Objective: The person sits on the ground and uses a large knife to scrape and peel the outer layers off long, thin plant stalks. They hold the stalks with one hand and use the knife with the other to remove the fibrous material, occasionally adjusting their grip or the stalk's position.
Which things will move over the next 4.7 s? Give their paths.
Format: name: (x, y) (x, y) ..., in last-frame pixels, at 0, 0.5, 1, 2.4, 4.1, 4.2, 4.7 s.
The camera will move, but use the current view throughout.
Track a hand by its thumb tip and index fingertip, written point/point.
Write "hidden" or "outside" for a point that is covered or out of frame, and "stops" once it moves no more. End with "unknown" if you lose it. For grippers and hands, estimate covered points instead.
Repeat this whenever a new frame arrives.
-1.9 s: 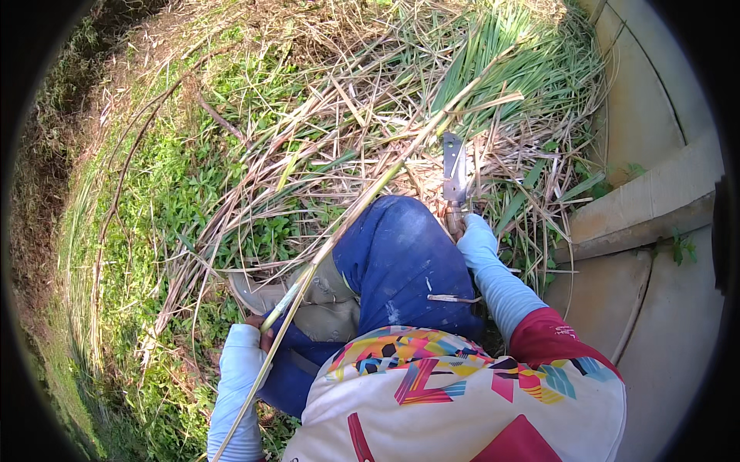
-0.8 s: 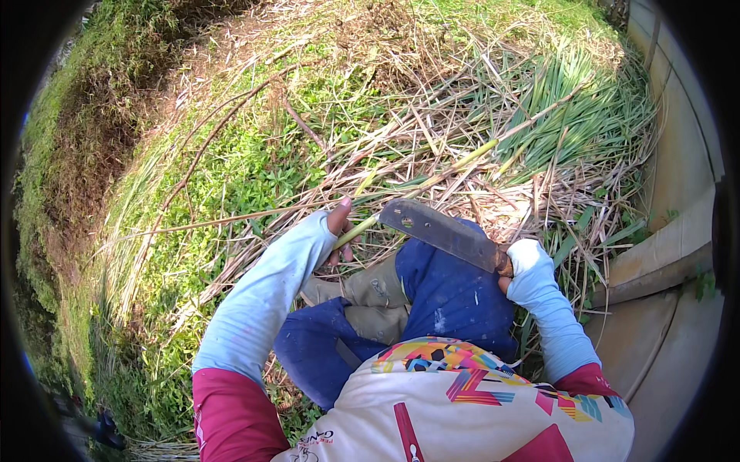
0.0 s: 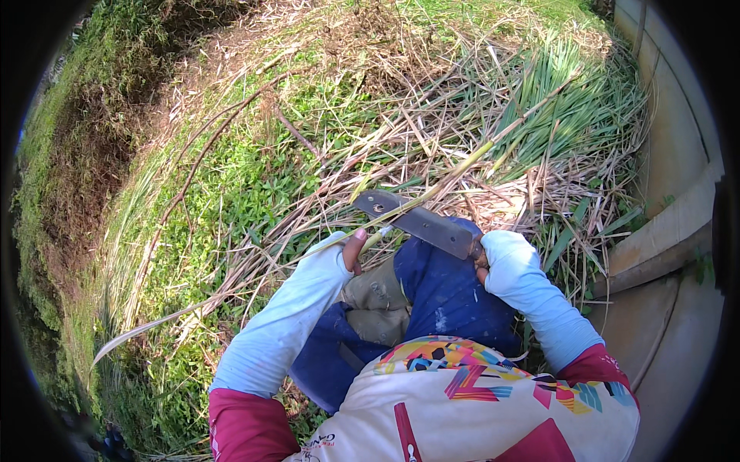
large knife with holes in the blade: (423, 224) (568, 165) (431, 190) (413, 229) (445, 200) (412, 240) (422, 241)
long pale green plant stalk: (449, 179) (452, 178) (469, 161) (488, 163) (477, 171) stops
left hand: (369, 234)/(359, 251) (342, 277)/(335, 269) (371, 235)/(363, 236) (398, 240)/(391, 240) (404, 243)/(408, 256) (402, 246)/(405, 259) (399, 258)/(402, 263)
right hand: (481, 271)/(485, 256) (568, 204)/(573, 200) (470, 254)/(480, 236) (477, 267)/(476, 244) (493, 256)/(498, 235) (479, 272)/(480, 248) (488, 263)/(487, 243)

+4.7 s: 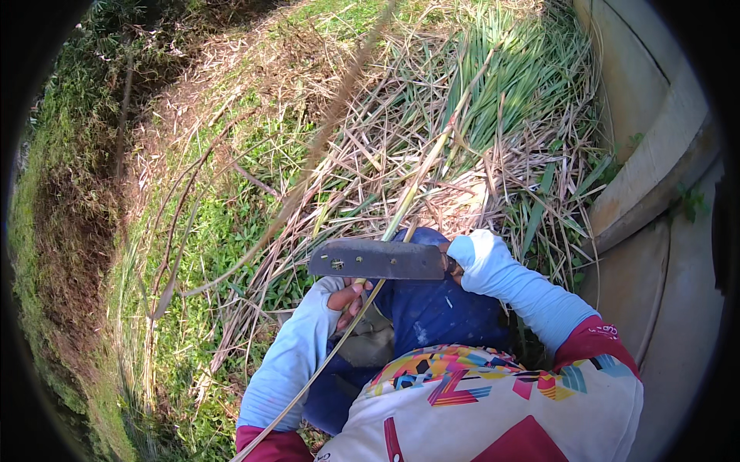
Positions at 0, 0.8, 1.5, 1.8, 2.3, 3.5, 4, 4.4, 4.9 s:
large knife with holes in the blade: (385, 260) (469, 143) (426, 181) (468, 143) (349, 287) (425, 199) (418, 209) (427, 168) (443, 157)
long pale green plant stalk: (417, 182) (409, 198) (402, 204) (409, 213) (397, 204) (395, 229) (406, 218) (397, 223) (395, 223)
left hand: (360, 285)/(367, 288) (325, 335)/(330, 337) (319, 338)/(319, 334) (315, 347)/(315, 343) (307, 325)/(306, 314) (305, 360)/(303, 349) (339, 321)/(336, 322) (309, 336)/(307, 336) (293, 352)/(286, 349)
right hand: (458, 265)/(451, 245) (492, 196)/(503, 183) (478, 208)/(480, 200) (491, 181)/(495, 175) (424, 296)/(420, 283) (484, 221)/(484, 215) (475, 221)/(475, 220) (471, 193)/(472, 189) (482, 194)/(485, 187)

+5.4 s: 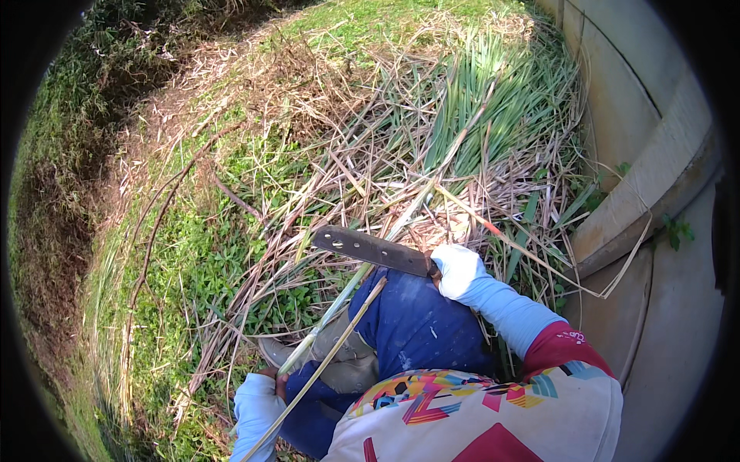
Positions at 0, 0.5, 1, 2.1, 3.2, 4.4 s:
large knife with holes in the blade: (377, 252) (447, 182) (482, 172) (428, 214) (414, 233) (435, 196)
long pale green plant stalk: (387, 239) (402, 244) (395, 247) (408, 242) (398, 253) (398, 248)
left hand: (281, 375)/(277, 379) (296, 387)/(288, 386) (287, 386)/(279, 381) (291, 396)/(304, 396) (298, 405)/(301, 409) (285, 408)/(290, 410)
right hand: (438, 272)/(435, 258) (479, 222)/(483, 214) (501, 212)/(504, 208) (476, 249)/(480, 241) (463, 254)/(466, 245) (476, 229)/(480, 220)

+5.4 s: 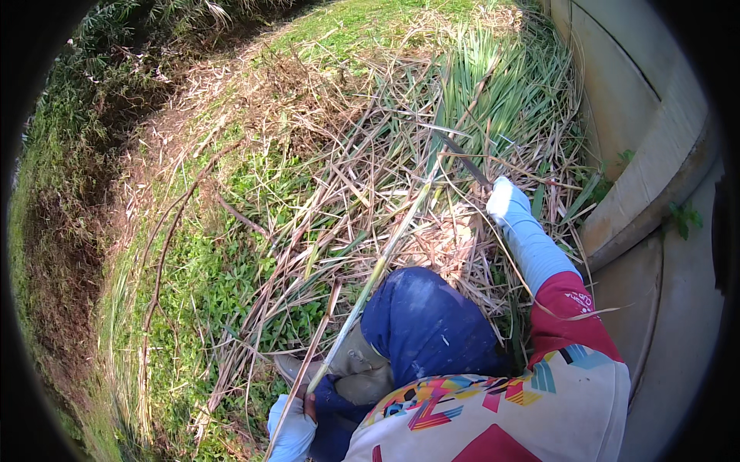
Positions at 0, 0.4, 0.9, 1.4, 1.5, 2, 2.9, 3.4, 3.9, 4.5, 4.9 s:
large knife with holes in the blade: (467, 163) (382, 259) (370, 289) (362, 277) (399, 227) (390, 260) (440, 194) (442, 197) (407, 220) (425, 220) (421, 213)
long pale green plant stalk: (390, 249) (372, 259) (372, 269) (365, 280) (369, 275) (375, 277) (382, 272) (357, 274) (364, 280) (387, 273) (398, 270)
left hand: (308, 399)/(304, 391) (302, 398)/(300, 390) (293, 400)/(286, 390) (284, 393)/(278, 385) (284, 399)/(277, 390) (291, 405)/(283, 399) (282, 413)/(272, 404) (256, 416)/(250, 413) (268, 423)/(259, 418) (281, 430)/(273, 434) (281, 431)/(293, 434)
right hand: (487, 200)/(493, 196) (451, 263)/(452, 250) (445, 283)/(439, 271) (436, 281)/(434, 268) (456, 249)/(457, 240) (455, 265)/(455, 252) (474, 234)/(479, 228) (473, 237)/(479, 232) (455, 258)/(458, 246) (466, 259)/(468, 243) (466, 252)/(470, 239)

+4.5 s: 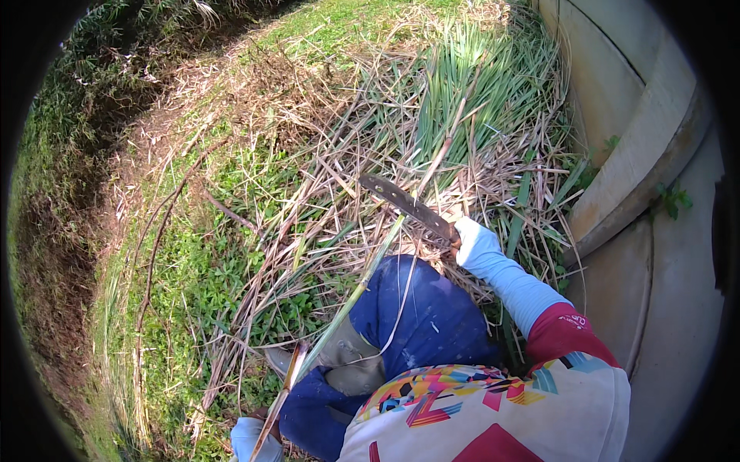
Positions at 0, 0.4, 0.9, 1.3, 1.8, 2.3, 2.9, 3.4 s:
large knife with holes in the blade: (412, 208) (408, 200) (440, 189) (410, 220) (395, 238) (433, 158) (452, 155) (400, 232)
long pale green plant stalk: (375, 261) (386, 259) (390, 264) (390, 263) (390, 231) (379, 246) (393, 249) (374, 257)
left hand: (273, 422)/(265, 427) (273, 424)/(286, 427) (300, 434)/(308, 443) (314, 424)/(324, 432) (344, 330)/(341, 335) (302, 395)/(304, 398) (305, 395)/(298, 387) (288, 396)/(281, 390)
right hand: (453, 246)/(455, 230) (454, 239)/(457, 226) (466, 233)/(474, 223) (458, 251)/(459, 241) (454, 254)/(452, 247) (472, 201)/(476, 195) (483, 194)/(486, 187) (458, 245)/(460, 238)

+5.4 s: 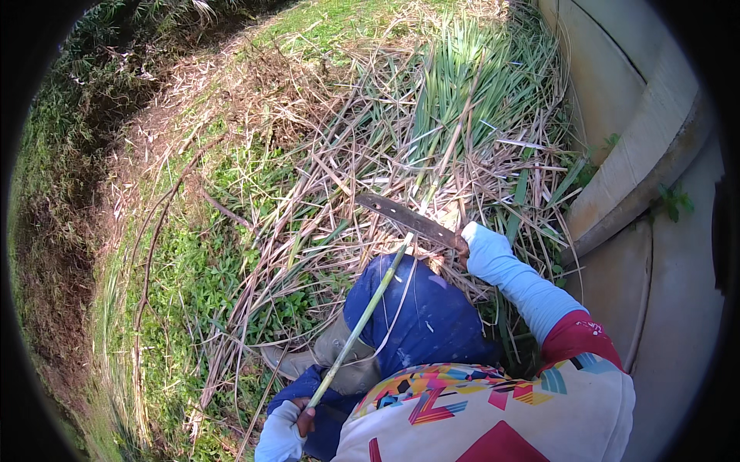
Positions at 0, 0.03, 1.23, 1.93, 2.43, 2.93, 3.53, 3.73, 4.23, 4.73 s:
large knife with holes in the blade: (412, 219) (405, 234) (420, 219) (393, 272) (431, 194) (471, 163) (468, 167) (405, 236) (474, 168) (449, 187)
long pale green plant stalk: (399, 255) (396, 257) (406, 246) (408, 248) (404, 244) (409, 244) (407, 250) stops
left hand: (308, 411)/(310, 407) (309, 412)/(311, 408) (347, 339)/(345, 319) (348, 341)/(346, 334) (336, 360)/(333, 353) (328, 369)/(325, 359) (336, 367)/(342, 365) (347, 357)/(355, 358) (345, 364)/(353, 366) (345, 368)/(350, 373)
right hand: (467, 251)/(469, 235) (464, 256)/(464, 240) (477, 243)/(475, 231) (460, 276)/(460, 266) (478, 239)/(479, 226) (497, 214)/(502, 204) (491, 207)/(497, 202) (461, 269)/(464, 254) (499, 217)/(503, 211) (487, 234)/(489, 224)

